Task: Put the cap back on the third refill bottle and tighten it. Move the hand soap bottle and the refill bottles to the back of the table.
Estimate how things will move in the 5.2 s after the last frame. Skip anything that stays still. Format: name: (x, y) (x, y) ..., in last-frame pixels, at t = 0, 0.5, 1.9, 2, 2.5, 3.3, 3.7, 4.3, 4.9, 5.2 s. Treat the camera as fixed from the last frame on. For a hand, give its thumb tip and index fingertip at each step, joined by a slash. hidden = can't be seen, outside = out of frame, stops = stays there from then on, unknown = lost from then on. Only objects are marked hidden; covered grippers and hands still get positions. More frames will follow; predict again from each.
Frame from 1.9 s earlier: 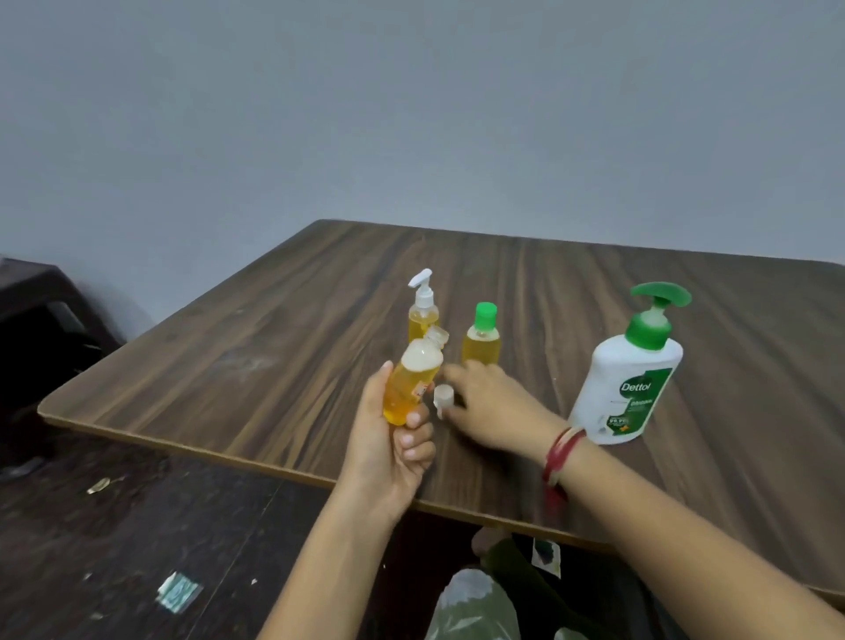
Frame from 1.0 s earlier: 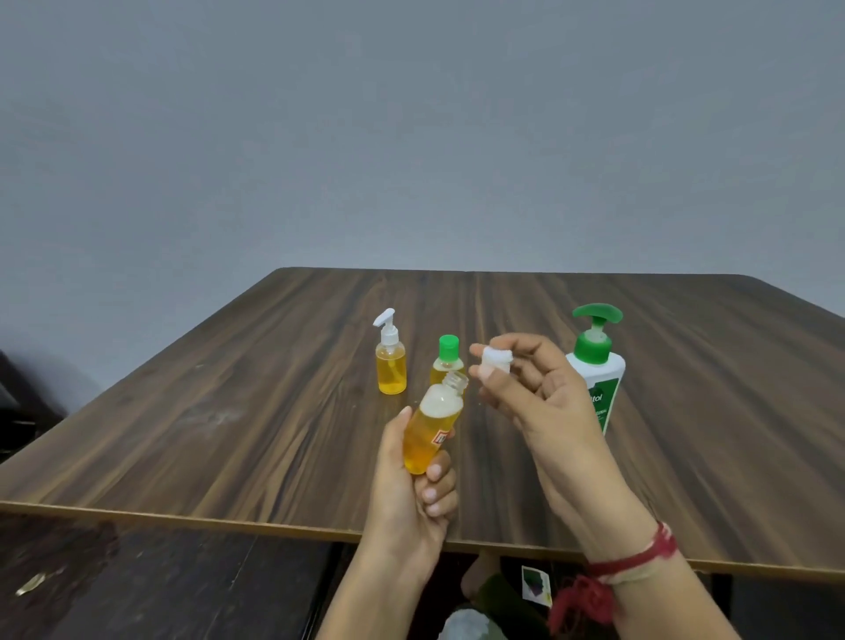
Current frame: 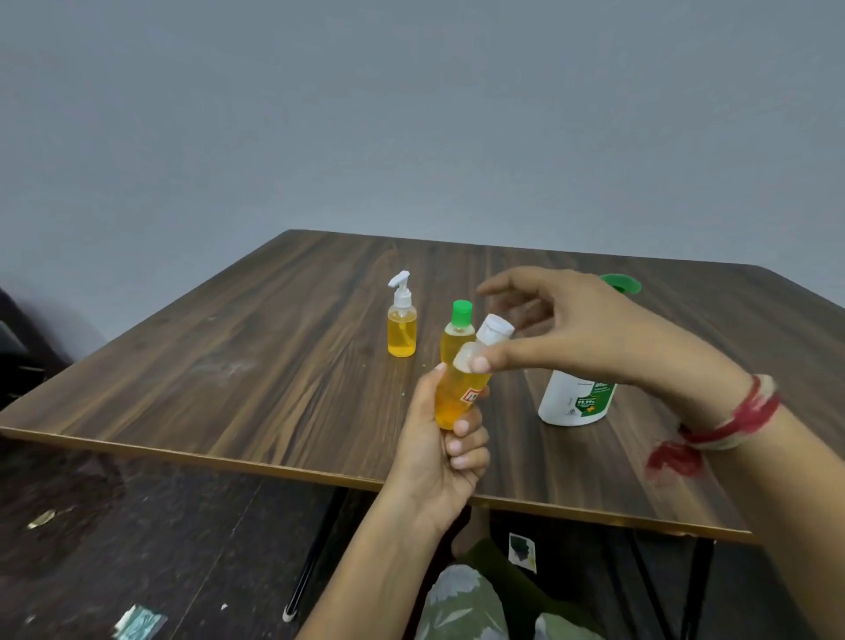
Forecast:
small white bottle cap: (495, 330) (484, 333) (462, 337) (459, 339) (457, 338) (425, 335) (415, 328) stops
small labelled refill bottle of yellow soap: (465, 383) (461, 386) (449, 389) (447, 389) (448, 395) (420, 366) stops
left hand: (450, 363)/(484, 394) (447, 365)/(481, 397) (443, 373)/(473, 397) (439, 372)/(469, 397) (428, 373)/(473, 386) (427, 380)/(430, 355) (421, 382)/(419, 356) (526, 364)/(511, 326) (572, 397)/(543, 352) (597, 394)/(569, 348)
right hand: (465, 363)/(467, 308) (471, 332)/(473, 310) (461, 353)/(440, 324) (455, 354)/(440, 328) (446, 346)/(442, 325) (429, 341)/(412, 315) (427, 344)/(412, 312) (590, 305)/(590, 263) (647, 355)/(653, 319) (597, 379)/(614, 328)

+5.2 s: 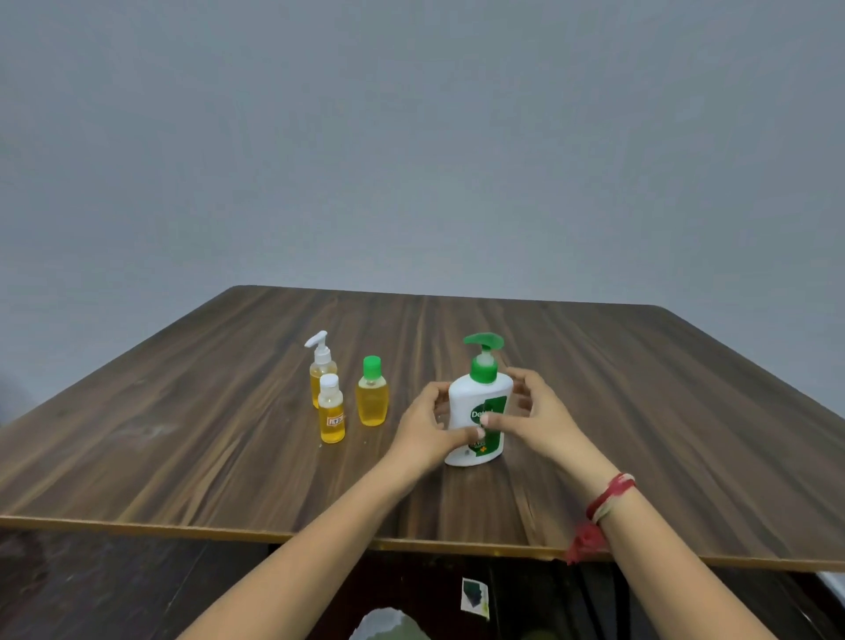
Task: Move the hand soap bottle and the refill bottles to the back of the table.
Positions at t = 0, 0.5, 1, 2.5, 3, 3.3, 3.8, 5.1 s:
white Dettol hand soap bottle: (478, 416) (477, 333) (485, 214) (387, 270) stops
small refill bottle with green cap: (372, 396) (372, 396) (372, 396) (372, 396) (372, 396) (372, 396) (372, 396) (395, 352)
left hand: (482, 434)/(461, 394) (483, 341)/(472, 317) (497, 210)/(480, 210) (385, 275)/(379, 264) (384, 277)/(379, 265) (371, 269)/(365, 258) (360, 269)/(356, 259) (337, 311)/(322, 311)
right hand: (481, 421)/(499, 375) (478, 336)/(475, 307) (489, 205)/(484, 189) (385, 267)/(388, 255) (385, 269)/(389, 259) (396, 267)/(407, 256) (391, 274)/(390, 258) (391, 367)/(387, 353)

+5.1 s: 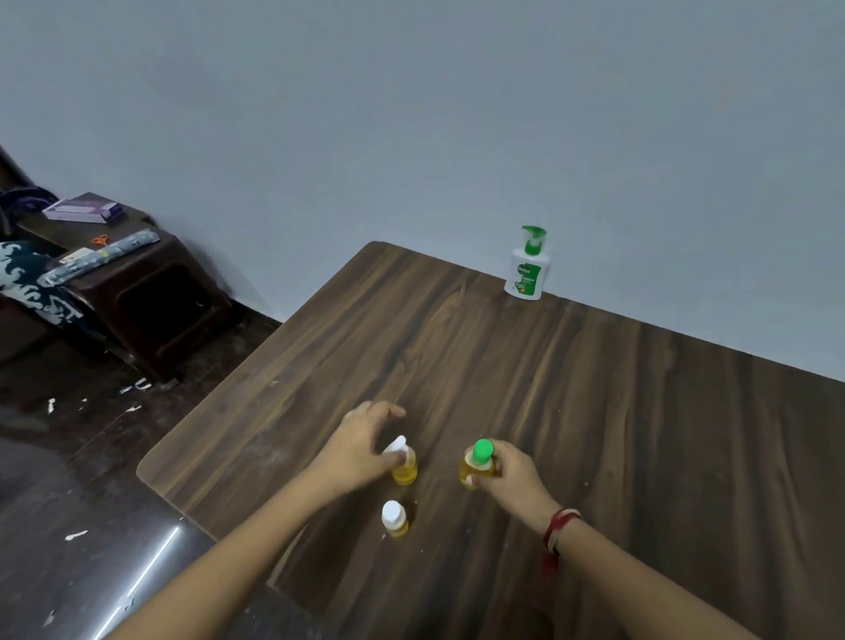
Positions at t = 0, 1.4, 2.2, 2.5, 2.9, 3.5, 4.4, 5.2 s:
small white bottle cap: (392, 512) hidden hidden hidden hidden (394, 509) (518, 376) (614, 293)
small labelled refill bottle of yellow soap: (396, 524) hidden hidden hidden hidden (399, 523) (508, 392) (601, 311)
small refill bottle with white pump: (403, 465) (562, 301) (557, 296) (554, 288) stops
small refill bottle with green cap: (478, 465) (592, 294) (578, 294) stops
left hand: (409, 452)/(404, 416) (564, 276)/(574, 276) (556, 263)/(573, 251) (560, 274)/(577, 261) (456, 390)/(462, 381) (385, 526)/(402, 497) (503, 406)/(506, 373) (590, 332)/(597, 310)
right hand: (468, 482)/(473, 450) (585, 302)/(601, 289) (573, 300)/(595, 281) (586, 311)/(608, 293) (495, 451)/(497, 425) (425, 523)/(418, 485) (495, 408)/(500, 378) (601, 311)/(607, 299)

